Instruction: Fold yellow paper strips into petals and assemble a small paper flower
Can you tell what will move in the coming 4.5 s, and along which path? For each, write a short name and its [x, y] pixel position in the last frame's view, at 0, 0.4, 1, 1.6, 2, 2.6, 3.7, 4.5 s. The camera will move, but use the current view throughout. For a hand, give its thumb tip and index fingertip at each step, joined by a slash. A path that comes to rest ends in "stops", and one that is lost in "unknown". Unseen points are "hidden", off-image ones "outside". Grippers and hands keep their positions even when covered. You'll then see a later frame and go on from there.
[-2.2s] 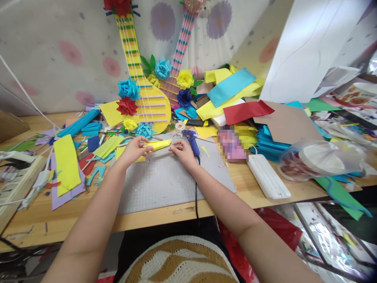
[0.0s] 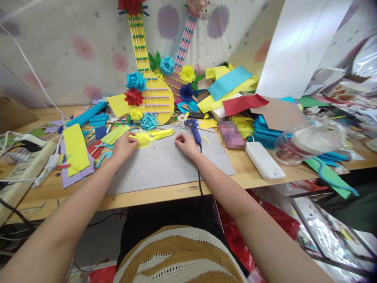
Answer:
wide yellow paper strip: [139, 139] [132, 141] [161, 144] [143, 138] [161, 143] [161, 148] [163, 145] [160, 149]
left hand: [138, 142]/[135, 136] [129, 135]/[123, 129] [166, 152]/[168, 148] [140, 141]/[139, 141] [158, 152]/[156, 153] [139, 143]/[140, 142] [158, 150]/[159, 151] [157, 152]/[155, 146]
right hand: [177, 142]/[176, 141] [175, 142]/[175, 141] [171, 144]/[173, 137] [173, 145]/[174, 140] [170, 148]/[169, 133] [175, 146]/[172, 140] [170, 145]/[172, 133] [172, 148]/[171, 144]

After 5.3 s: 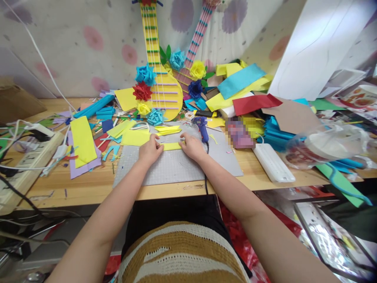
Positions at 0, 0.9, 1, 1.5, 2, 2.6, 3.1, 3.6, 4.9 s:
left hand: [161, 146]/[159, 140] [170, 147]/[164, 145] [170, 148]/[164, 145] [160, 149]/[161, 145] [165, 148]/[161, 145] [162, 141]/[163, 143] [168, 144]/[166, 138] [167, 143]/[163, 137] [164, 152]/[167, 148]
right hand: [180, 143]/[180, 138] [173, 145]/[182, 141] [173, 146]/[182, 141] [187, 144]/[186, 142] [179, 145]/[178, 140] [181, 144]/[177, 146] [183, 141]/[178, 143] [174, 150]/[169, 151] [172, 148]/[174, 149]

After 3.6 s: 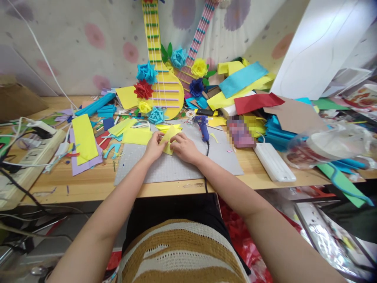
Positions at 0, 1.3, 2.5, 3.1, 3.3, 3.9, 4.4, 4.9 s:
left hand: [167, 141]/[164, 136] [165, 151]/[168, 147] [170, 148]/[170, 147] [158, 148]/[165, 143] [158, 147]/[167, 144] [169, 150]/[171, 147] [169, 148]/[169, 141] [170, 149]/[169, 149]
right hand: [174, 148]/[170, 149] [172, 146]/[175, 148] [181, 147]/[174, 143] [175, 146]/[171, 143] [176, 146]/[172, 145] [178, 149]/[174, 150] stops

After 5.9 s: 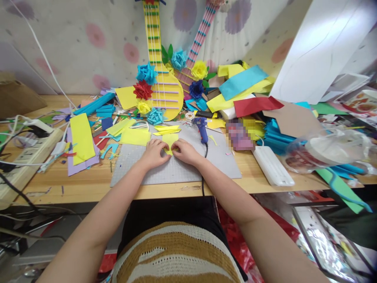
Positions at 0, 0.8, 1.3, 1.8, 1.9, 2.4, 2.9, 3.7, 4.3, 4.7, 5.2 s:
left hand: [169, 155]/[168, 150] [161, 148]/[163, 147] [159, 151]/[166, 137] [162, 154]/[171, 141] [163, 151]/[168, 141] [168, 150]/[167, 142] [159, 151]/[165, 140] [155, 150]/[162, 135] [155, 148]/[161, 135] [156, 148]/[161, 137] [164, 150]/[168, 140]
right hand: [174, 152]/[171, 151] [169, 153]/[171, 150] [179, 144]/[175, 138] [182, 140]/[176, 129] [185, 139]/[180, 127] [172, 150]/[167, 139] [178, 145]/[171, 142] [164, 152]/[171, 144] [165, 149]/[168, 144] [166, 146]/[167, 143] [171, 149]/[169, 148]

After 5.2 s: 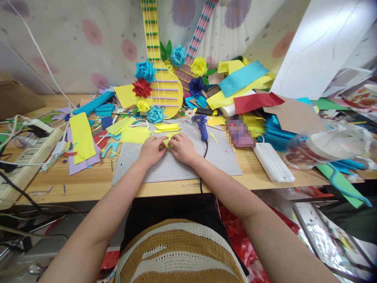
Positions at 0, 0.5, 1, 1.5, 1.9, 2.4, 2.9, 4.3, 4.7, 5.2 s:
left hand: [164, 148]/[168, 138] [162, 147]/[164, 136] [162, 147]/[164, 145] [167, 146]/[166, 147] [166, 147]/[165, 146] [158, 147]/[163, 142] [159, 147]/[164, 137] [166, 148]/[168, 138] [166, 148]/[166, 148] [167, 148]/[168, 148]
right hand: [172, 147]/[169, 146] [171, 145]/[170, 142] [171, 144]/[170, 143] [171, 144]/[170, 143] [174, 144]/[172, 140] [176, 144]/[172, 141] [180, 145]/[173, 142] [177, 145]/[172, 143] [173, 148]/[171, 146] [173, 148]/[171, 147]

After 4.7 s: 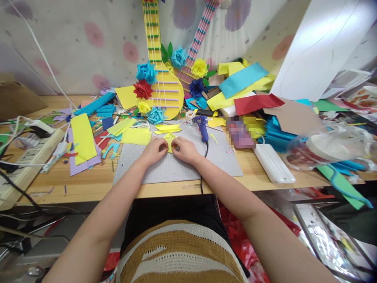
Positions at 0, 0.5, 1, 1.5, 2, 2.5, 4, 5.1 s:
left hand: [167, 149]/[167, 149] [168, 149]/[168, 149] [171, 152]/[168, 149] [168, 150]/[168, 148] [160, 146]/[166, 146] [152, 145]/[160, 136] [173, 140]/[174, 139] [170, 138]/[172, 137]
right hand: [174, 149]/[172, 147] [173, 149]/[171, 148] [173, 149]/[172, 148] [172, 150]/[172, 148] [171, 151]/[171, 148] [183, 140]/[180, 138] stops

